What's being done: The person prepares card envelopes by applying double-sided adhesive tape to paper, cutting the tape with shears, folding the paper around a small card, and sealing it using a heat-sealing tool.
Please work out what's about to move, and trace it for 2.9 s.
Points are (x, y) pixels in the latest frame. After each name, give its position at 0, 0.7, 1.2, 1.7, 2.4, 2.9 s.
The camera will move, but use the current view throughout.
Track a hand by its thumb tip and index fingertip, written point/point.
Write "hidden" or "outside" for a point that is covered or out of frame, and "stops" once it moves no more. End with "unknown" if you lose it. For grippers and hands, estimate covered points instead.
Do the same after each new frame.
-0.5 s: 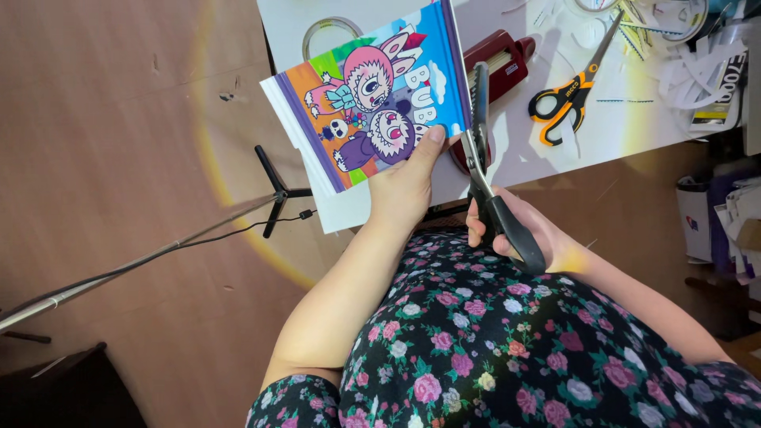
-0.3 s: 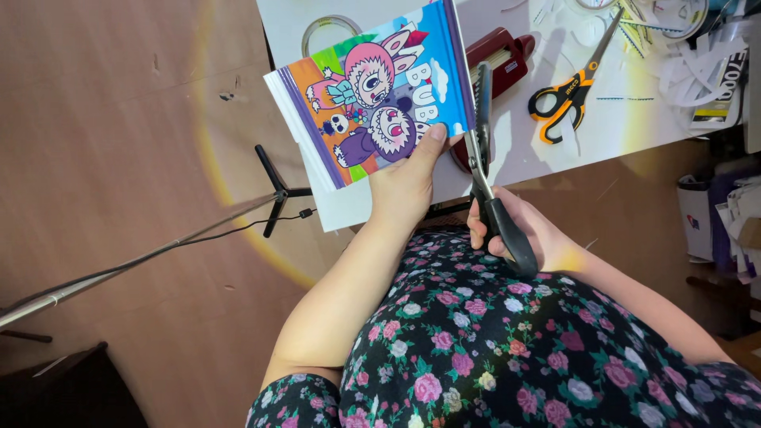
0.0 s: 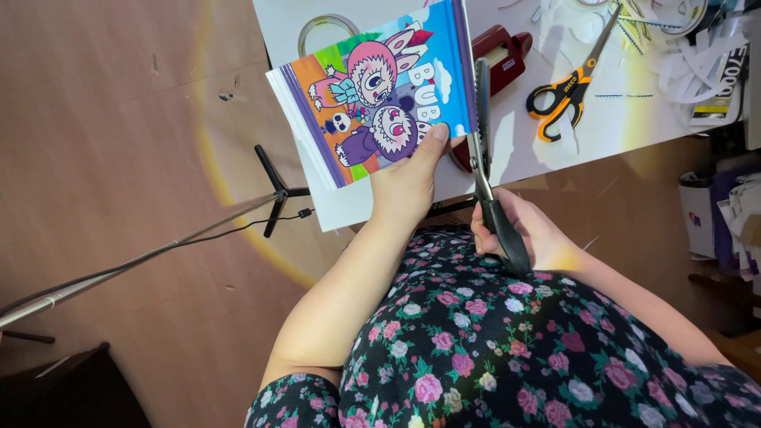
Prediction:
colorful cartoon-printed paper envelope: (373, 94) (390, 99) (432, 118) (434, 120) (436, 122) (385, 61)
black-handled pinking shears: (483, 178) (486, 179) (514, 173) (513, 172) stops
left hand: (442, 115)/(441, 118) (455, 120)/(461, 130) (473, 140)/(462, 154) (473, 145)/(459, 148) (471, 142)/(453, 130) (417, 99)/(384, 74)
right hand: (477, 246)/(473, 222) (472, 244)/(476, 227) (509, 235)/(473, 198) (502, 240)/(476, 204) (486, 231)/(486, 213) (508, 238)/(476, 200)

